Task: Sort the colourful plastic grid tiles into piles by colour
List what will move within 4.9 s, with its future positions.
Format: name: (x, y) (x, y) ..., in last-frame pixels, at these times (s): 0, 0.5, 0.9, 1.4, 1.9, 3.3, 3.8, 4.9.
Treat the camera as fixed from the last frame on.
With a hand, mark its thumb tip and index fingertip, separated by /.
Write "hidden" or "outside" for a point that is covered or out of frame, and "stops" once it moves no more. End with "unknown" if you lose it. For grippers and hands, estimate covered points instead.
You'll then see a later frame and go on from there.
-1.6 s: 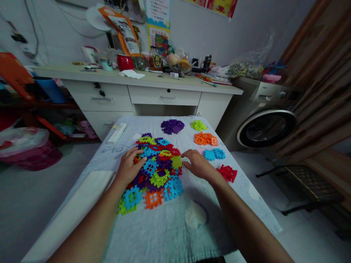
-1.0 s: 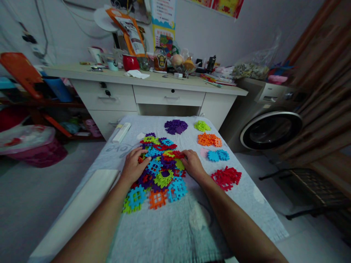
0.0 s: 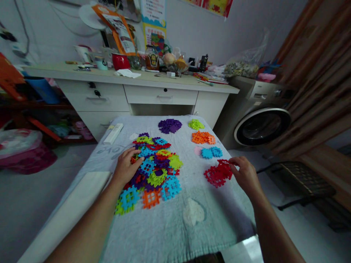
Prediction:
red plastic grid tile: (224, 162) (224, 170) (221, 170) hidden hidden hidden hidden hidden
red plastic grid tile: (164, 146) (164, 146) (164, 146) (164, 146) (167, 146) (228, 169) (227, 171) hidden
right hand: (231, 163)/(228, 163) (233, 180)/(227, 176) (228, 176)/(220, 168) (179, 152)/(177, 147) (167, 149)/(169, 145) (230, 165)/(229, 165) (231, 166)/(229, 163) (182, 159)/(179, 160)

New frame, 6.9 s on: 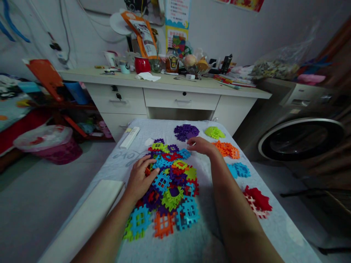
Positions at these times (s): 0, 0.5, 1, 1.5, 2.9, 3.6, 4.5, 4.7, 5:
light blue grid tile: (185, 154) (186, 154) (214, 157) (241, 167) (243, 172) (243, 172) hidden hidden hidden
lime green plastic tile: (190, 173) (190, 173) (190, 173) (190, 173) (192, 173) (195, 176) (200, 174) (203, 174) (214, 148)
right hand: (188, 149)/(187, 146) (189, 153)/(187, 151) (217, 153)/(212, 150) (244, 161)/(240, 160) (192, 182)/(189, 166) (194, 177)/(194, 176) (201, 180)/(200, 168) (205, 180)/(204, 169) (214, 153)/(215, 145)

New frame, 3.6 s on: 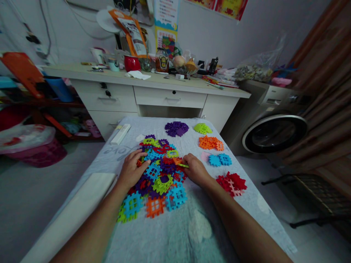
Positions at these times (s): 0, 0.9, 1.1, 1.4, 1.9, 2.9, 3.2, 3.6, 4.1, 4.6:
lime green plastic tile: (183, 165) (188, 163) (190, 163) (200, 141) (203, 128) (200, 127) (200, 127) hidden hidden hidden
lime green grid tile: (151, 142) (151, 142) (151, 142) (151, 142) (151, 142) (151, 142) (149, 140) (153, 149) (163, 154) (167, 154)
purple square grid tile: hidden (150, 137) (150, 137) (150, 137) (150, 137) (150, 137) (147, 138) (149, 146) (155, 148) (155, 148)
left hand: (149, 160)/(147, 156) (148, 160)/(147, 155) (148, 160)/(147, 155) (148, 160)/(147, 155) (149, 160)/(147, 156) (147, 159)/(146, 154) (143, 156)/(140, 149) (146, 157)/(144, 150) (149, 159)/(146, 151) (149, 160)/(147, 152)
right hand: (183, 167)/(183, 166) (189, 169)/(188, 160) (192, 169)/(192, 160) (201, 146)/(202, 139) (206, 132)/(210, 127) (157, 138)/(158, 133) (142, 145)/(145, 141) (150, 153)/(149, 149) (164, 161)/(159, 151) (167, 154)/(167, 150)

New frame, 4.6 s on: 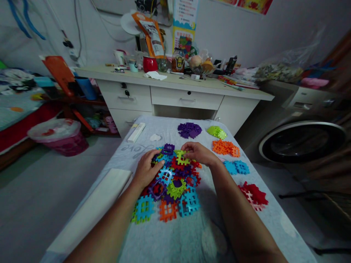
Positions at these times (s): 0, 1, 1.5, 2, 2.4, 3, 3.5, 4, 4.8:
lime green grid tile: (182, 156) (220, 129) (218, 131) (217, 131) (217, 131) hidden hidden hidden hidden
red triangular grid tile: hidden (195, 149) (195, 149) (195, 149) (195, 149) (195, 149) (197, 152) (225, 170) (248, 194)
right hand: (182, 157)/(182, 153) (221, 127)/(223, 126) (222, 127)/(223, 127) (222, 136)/(224, 133) (220, 135)/(225, 130) (206, 137)/(207, 136) (199, 155)/(197, 153) (224, 170)/(221, 167) (250, 184)/(242, 179)

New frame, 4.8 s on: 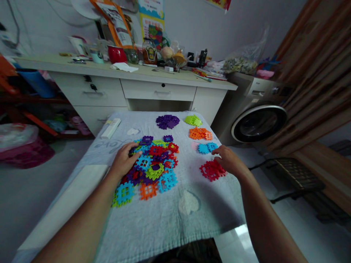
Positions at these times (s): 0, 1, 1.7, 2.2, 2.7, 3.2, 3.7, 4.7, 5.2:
purple grid tile: (168, 139) (168, 137) (178, 125) (175, 124) (172, 123) hidden hidden hidden hidden
purple square grid tile: (147, 140) (147, 140) (147, 140) (147, 140) (147, 140) (146, 140) (148, 140) (165, 126) (170, 126)
right hand: (216, 157)/(211, 155) (171, 140)/(171, 134) (181, 125)/(181, 124) unknown

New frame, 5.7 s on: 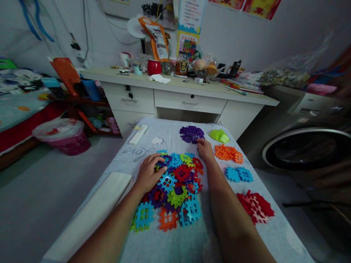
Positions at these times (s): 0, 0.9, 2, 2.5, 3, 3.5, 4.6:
red plastic grid tile: (197, 163) (198, 163) (249, 203) (242, 206) hidden hidden hidden
red square grid tile: (183, 173) (183, 173) (183, 173) (183, 173) (182, 172) (185, 173) (247, 184)
right hand: (198, 145)/(195, 141) (196, 162)/(195, 160) (244, 204)/(239, 197) (230, 195)/(226, 186) (192, 186)/(181, 169) (185, 185)/(181, 175) (250, 183)/(247, 181)

